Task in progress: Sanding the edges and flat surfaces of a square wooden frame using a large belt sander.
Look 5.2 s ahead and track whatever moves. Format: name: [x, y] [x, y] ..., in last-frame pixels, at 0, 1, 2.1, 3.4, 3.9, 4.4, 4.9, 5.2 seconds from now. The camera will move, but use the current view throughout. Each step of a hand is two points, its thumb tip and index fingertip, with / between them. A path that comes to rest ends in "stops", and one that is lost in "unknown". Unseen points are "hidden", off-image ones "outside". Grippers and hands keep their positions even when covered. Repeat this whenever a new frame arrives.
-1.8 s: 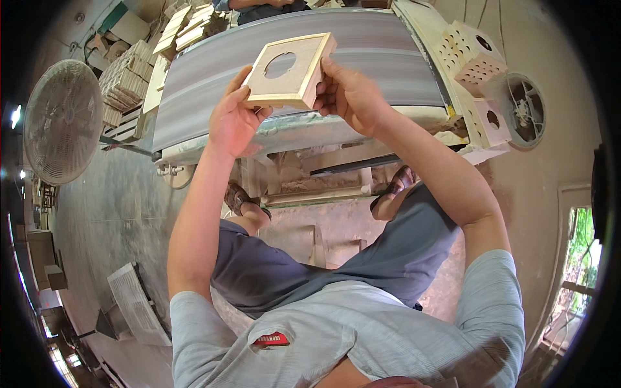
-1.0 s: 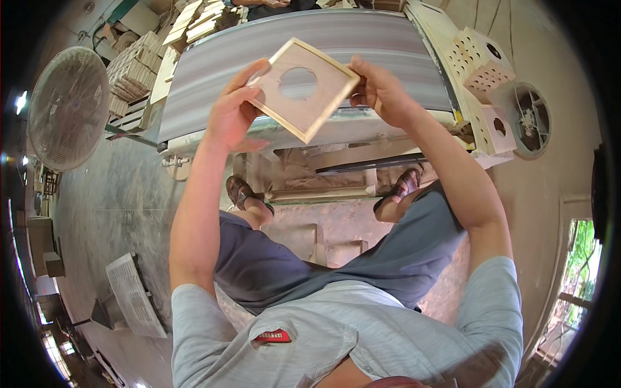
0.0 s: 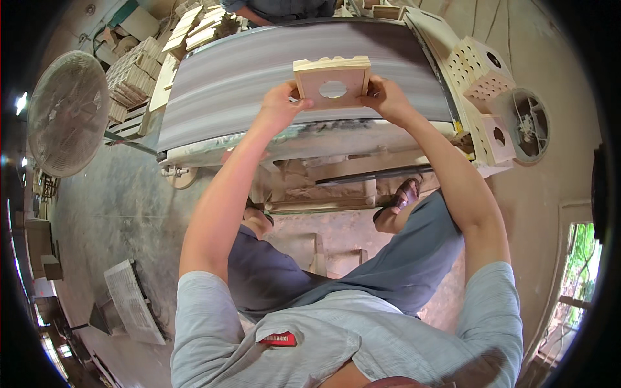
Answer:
square wooden frame with round hole: [332, 82] [297, 91] [287, 67] [309, 63] [310, 62] [314, 84] [343, 87] [337, 86]
left hand: [311, 103]/[303, 90] [280, 110]/[275, 99] [312, 95]/[302, 83] [310, 101]/[299, 79] [308, 99]/[299, 82] [294, 108]/[290, 91] [319, 97]/[316, 83] [313, 96]/[311, 80]
right hand: [359, 100]/[358, 92] [325, 103]/[322, 90] [326, 83]/[320, 90] [328, 93]/[323, 99] [328, 94]/[323, 99] [351, 88]/[353, 70] [369, 101]/[364, 88] [363, 100]/[358, 87]

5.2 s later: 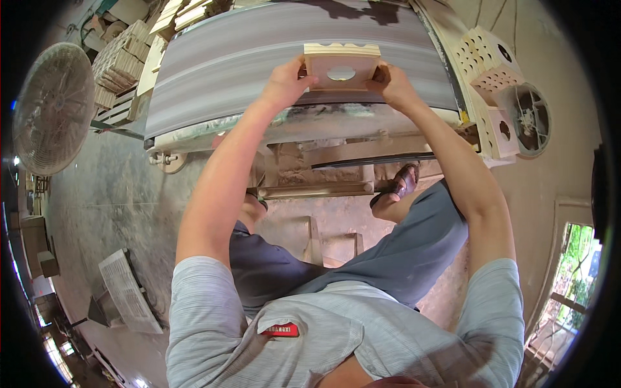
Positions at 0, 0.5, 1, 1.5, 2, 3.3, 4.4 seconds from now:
square wooden frame with round hole: [341, 68] [297, 70] [335, 68] [283, 75] [276, 74] [307, 94] [360, 101]
left hand: [315, 78]/[312, 60] [277, 84]/[274, 70] [308, 79]/[305, 62] [264, 91]/[259, 76] [244, 83]/[243, 76] [259, 86]/[269, 90] [292, 97]/[296, 89]
right hand: [368, 84]/[363, 70] [332, 84]/[327, 69] [365, 82]/[360, 66] [319, 86]/[312, 71] [316, 71]/[312, 72] [343, 70]/[337, 87] [378, 90]/[386, 107]

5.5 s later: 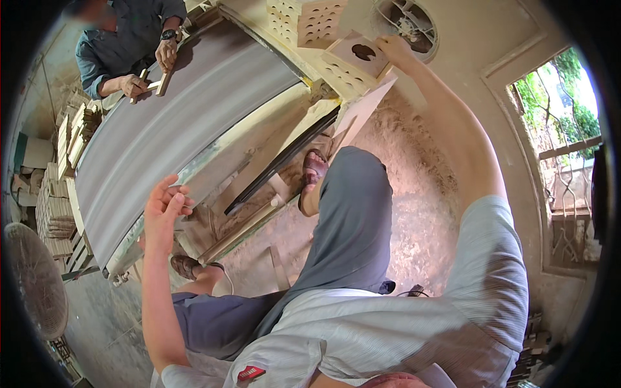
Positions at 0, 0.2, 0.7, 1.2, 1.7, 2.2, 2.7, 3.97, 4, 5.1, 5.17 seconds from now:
square wooden frame with round hole: [361, 54] [346, 53] [356, 56] [353, 54] [348, 57] [344, 62] stops
square wooden frame with round hole: outside outside outside outside outside outside [150, 114] [174, 134] [173, 135] [174, 138] [170, 141]
left hand: [178, 193]/[176, 177] [178, 204]/[174, 186] [184, 216]/[184, 198] [188, 215]/[189, 199] [188, 222]/[190, 207] [199, 221]/[199, 206] [130, 200]/[136, 180] [169, 172]/[156, 161] [171, 169]/[157, 159] [170, 170]/[157, 157] [167, 173]/[155, 161]
right hand: [373, 42]/[375, 44] [346, 60]/[351, 50] [342, 67]/[350, 49] [341, 70]/[348, 48] [320, 40]/[331, 23] [292, 11]/outside [198, 139]/[162, 133] [197, 136]/[191, 124] [197, 134]/[191, 122] [196, 138]/[189, 123] [191, 141]/[185, 126]

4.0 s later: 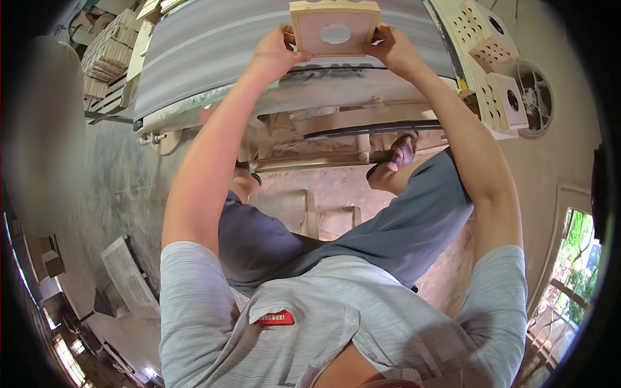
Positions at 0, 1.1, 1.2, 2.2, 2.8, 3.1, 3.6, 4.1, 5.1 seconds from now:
square wooden frame with round hole: [334, 29] [324, 32] [318, 32] [285, 17] [301, 15] [308, 21] stops
left hand: [308, 54]/[295, 37] [300, 56]/[292, 37] [294, 56]/[286, 38] [256, 56]/[247, 37] [255, 45]/[255, 30] [263, 50]/[260, 33] [264, 57]/[260, 40] [272, 58]/[262, 44] [280, 71]/[264, 48]
right hand: [361, 46]/[359, 33] [349, 48]/[349, 32] [343, 47]/[344, 31] [324, 10]/[318, 21] [353, 38]/[339, 49] [354, 48]/[352, 59] [355, 47]/[356, 57] [356, 48]/[357, 57] [357, 58]/[354, 51]

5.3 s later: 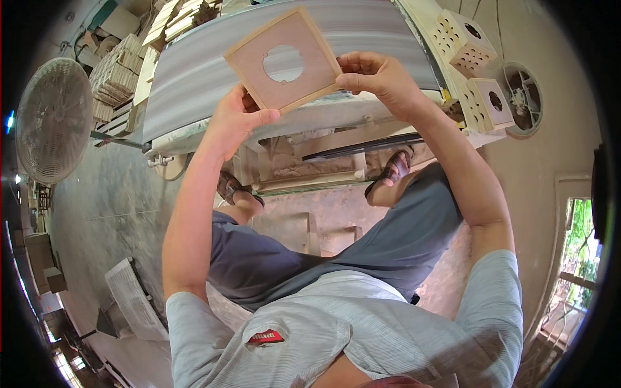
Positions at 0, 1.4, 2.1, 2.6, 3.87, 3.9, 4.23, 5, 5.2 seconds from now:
square wooden frame with round hole: [283, 63] [307, 56] [316, 49] [313, 57] [284, 45] [286, 46] [301, 57] [323, 66] [326, 67]
left hand: [279, 110]/[267, 86] [287, 91]/[284, 91] [297, 69]/[281, 58] [293, 81]/[286, 64] [259, 69]/[253, 54] [258, 68]/[254, 50] [269, 63]/[268, 41] [299, 81]/[290, 67] unknown
right hand: [340, 80]/[333, 68] [341, 65]/[343, 59] [341, 52]/[349, 56] [340, 66]/[338, 58] [319, 51]/[320, 31] [322, 45]/[324, 25] [332, 66]/[332, 51] [343, 80]/[344, 68] [343, 78]/[345, 67]

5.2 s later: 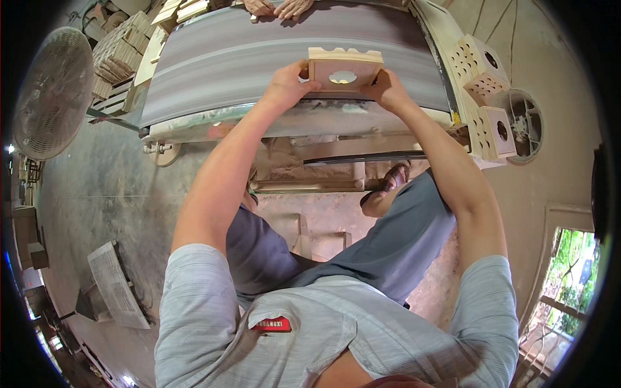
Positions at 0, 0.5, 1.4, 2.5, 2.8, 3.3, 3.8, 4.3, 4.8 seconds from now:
square wooden frame with round hole: [343, 73] [318, 70] [331, 61] [335, 69] [286, 64] [335, 47] [349, 59] [369, 71] [295, 71]
right hand: [360, 87]/[363, 76] [338, 86]/[340, 73] [353, 78]/[353, 69] [352, 85]/[355, 72] [316, 77]/[315, 63] [372, 56]/[362, 68] [367, 83]/[366, 81] [381, 88]/[383, 80] [323, 83]/[324, 70]

